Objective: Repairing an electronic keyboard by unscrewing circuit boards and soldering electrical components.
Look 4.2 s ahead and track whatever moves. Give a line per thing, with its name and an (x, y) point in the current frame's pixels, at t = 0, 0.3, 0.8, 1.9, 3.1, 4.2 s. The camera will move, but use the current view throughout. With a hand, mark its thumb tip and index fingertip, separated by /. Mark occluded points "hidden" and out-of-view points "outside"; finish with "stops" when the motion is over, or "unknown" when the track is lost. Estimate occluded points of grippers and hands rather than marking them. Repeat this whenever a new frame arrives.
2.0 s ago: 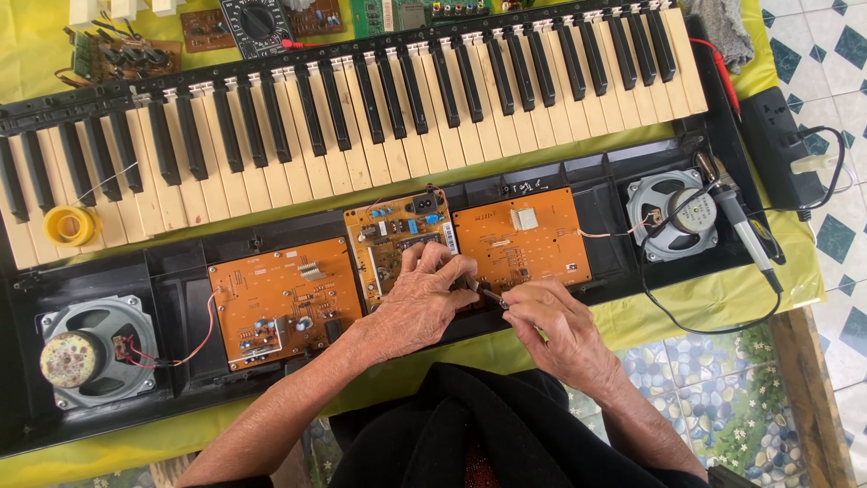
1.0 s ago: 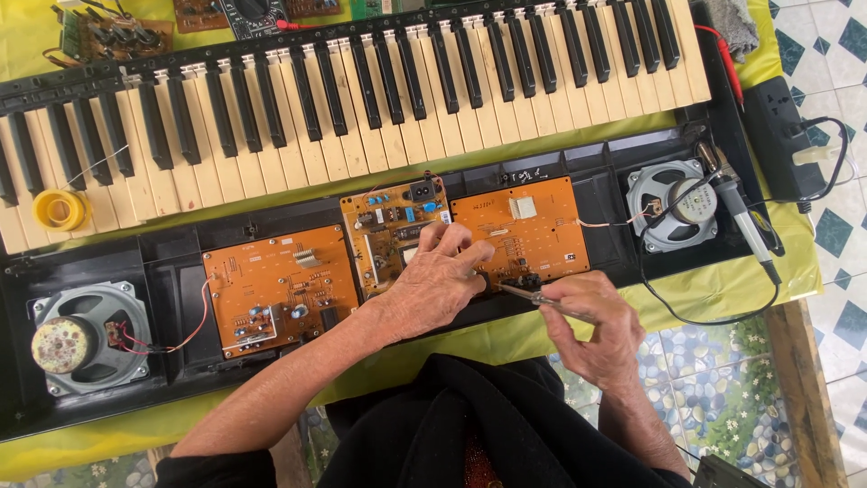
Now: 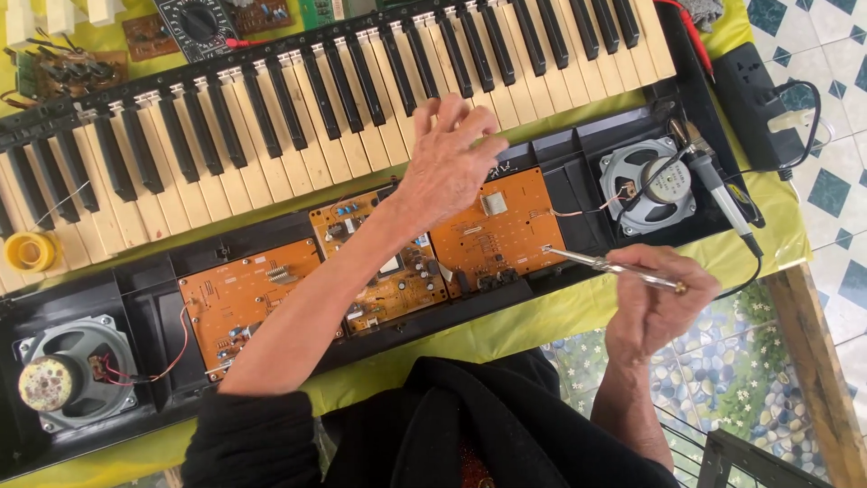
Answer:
clear-handled tester screwdriver: (616, 268) (645, 227) (559, 177) (544, 177) (543, 175) (630, 188)
left hand: (486, 144)/(496, 143) (452, 222)/(447, 208) (433, 231)/(441, 207) (416, 220)/(438, 205) (420, 220)/(433, 214) (447, 244)/(441, 212)
right hand: (631, 259)/(660, 270) (642, 221)/(642, 213) (559, 184)/(557, 178) (549, 185)/(536, 174) (545, 184)/(543, 174) (537, 217)/(543, 181)

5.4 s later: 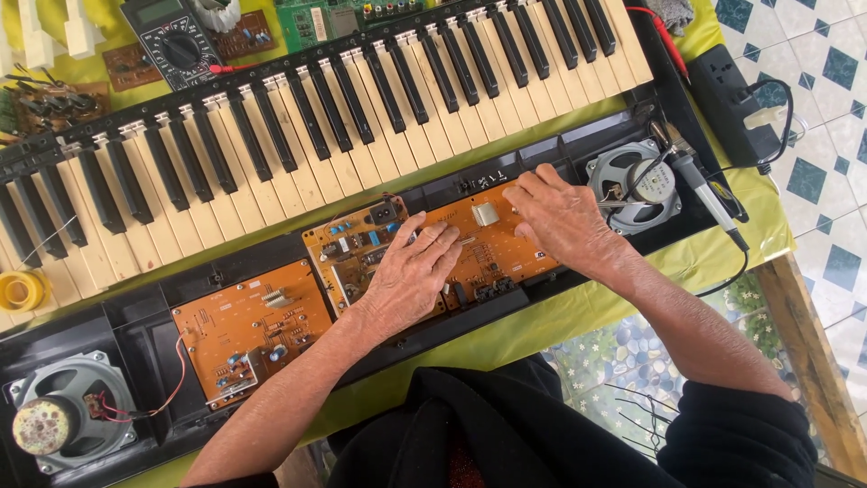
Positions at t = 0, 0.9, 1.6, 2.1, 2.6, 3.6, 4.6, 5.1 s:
clear-handled tester screwdriver: (610, 203) hidden hidden (510, 315) (514, 262) (685, 253) (704, 261) (589, 171)
left hand: (453, 267)/(457, 248) (463, 266)/(456, 247) (439, 258)/(453, 245) (390, 349)/(386, 330) (363, 337)/(356, 308) (368, 255)/(348, 222) (356, 251)/(346, 225) (346, 244)/(333, 224)
right hand: (522, 232)/(514, 201) (516, 253)/(512, 219) (513, 259)/(512, 232) (527, 365)/(518, 325) (568, 263)/(550, 258) (720, 265)/(710, 256) (750, 276)/(743, 270) (601, 170)/(606, 170)

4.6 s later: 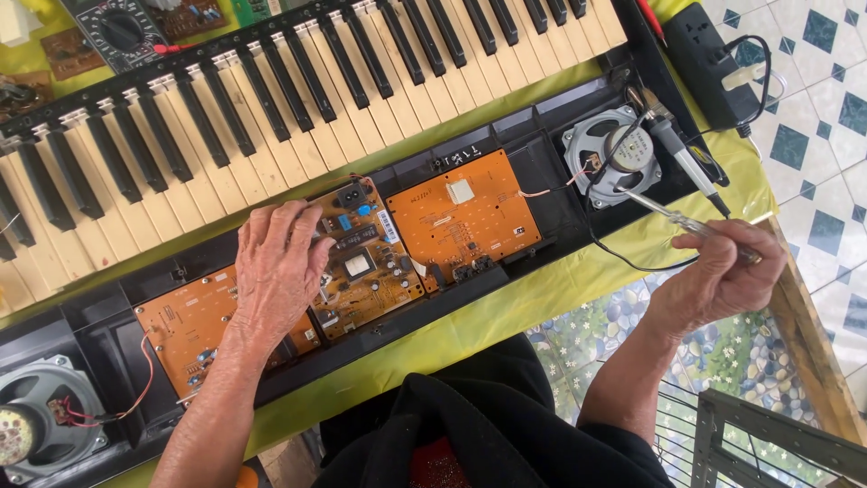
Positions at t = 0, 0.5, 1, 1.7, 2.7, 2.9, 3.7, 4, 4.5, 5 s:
clear-handled tester screwdriver: (688, 224) (558, 138) (521, 96) (718, 114) (782, 161) (757, 128) (647, 62) (641, 62) (659, 68) (659, 68)
right hand: (735, 235)/(728, 231) (577, 133)/(583, 133) (561, 59)/(579, 60) (777, 105)/(776, 107) (822, 160)/(825, 157) (794, 131)/(799, 125) (661, 67)/(666, 51) (647, 74)/(650, 53) (689, 69)/(683, 65) (670, 166)/(695, 130)

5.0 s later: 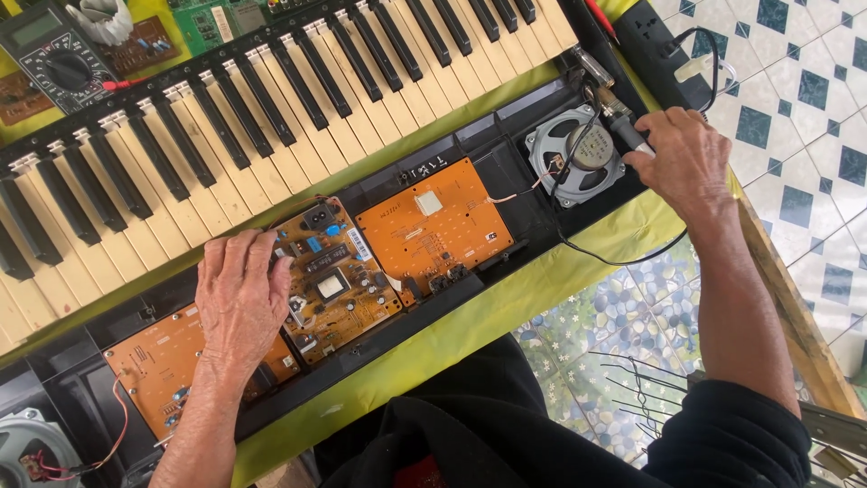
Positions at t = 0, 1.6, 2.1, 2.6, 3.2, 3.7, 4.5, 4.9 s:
grey and white soldering iron: (637, 144) hidden hidden outside (438, 266) (398, 275) (213, 333) (157, 328)
left hand: (284, 256)/(270, 234) (287, 253)/(273, 235) (286, 249)/(272, 230) (279, 250)/(267, 227) (405, 299)/(382, 252) (364, 293)/(343, 249) (202, 361)/(164, 319) (143, 339)/(111, 328)

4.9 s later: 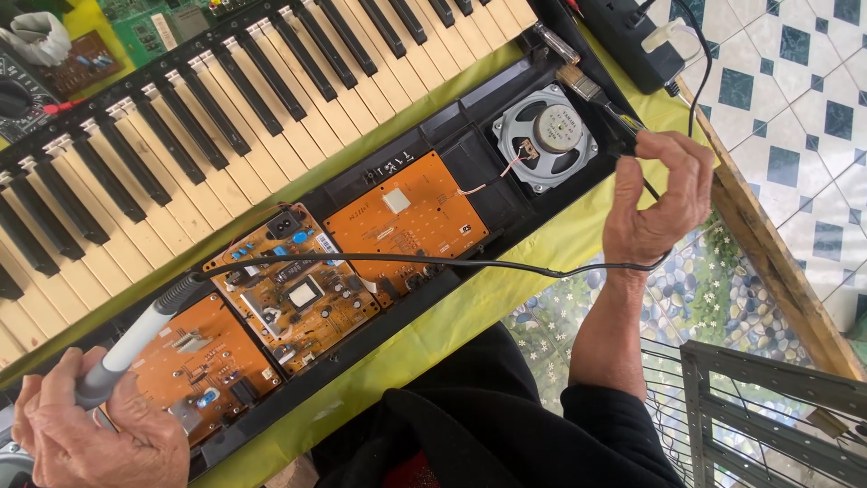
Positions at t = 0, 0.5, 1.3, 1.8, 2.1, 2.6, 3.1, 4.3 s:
grey and white soldering iron: (125, 352) (144, 343) (412, 321) (376, 197) (271, 159) (324, 176) (326, 151) (304, 227)
left hand: (110, 365)/(75, 358) (137, 368)/(108, 343) (364, 313)/(374, 292) (283, 278)/(235, 220) (204, 251)/(167, 204) (190, 249)/(206, 222) (250, 255)/(256, 246) (237, 251)/(247, 244)
right hand: (631, 149)/(642, 139) (768, 194)/(733, 134) (400, 338)/(378, 291) (350, 217)/(329, 191) (229, 193)/(224, 164) (281, 194)/(295, 192) (284, 166)/(300, 167) (266, 231)/(276, 227)

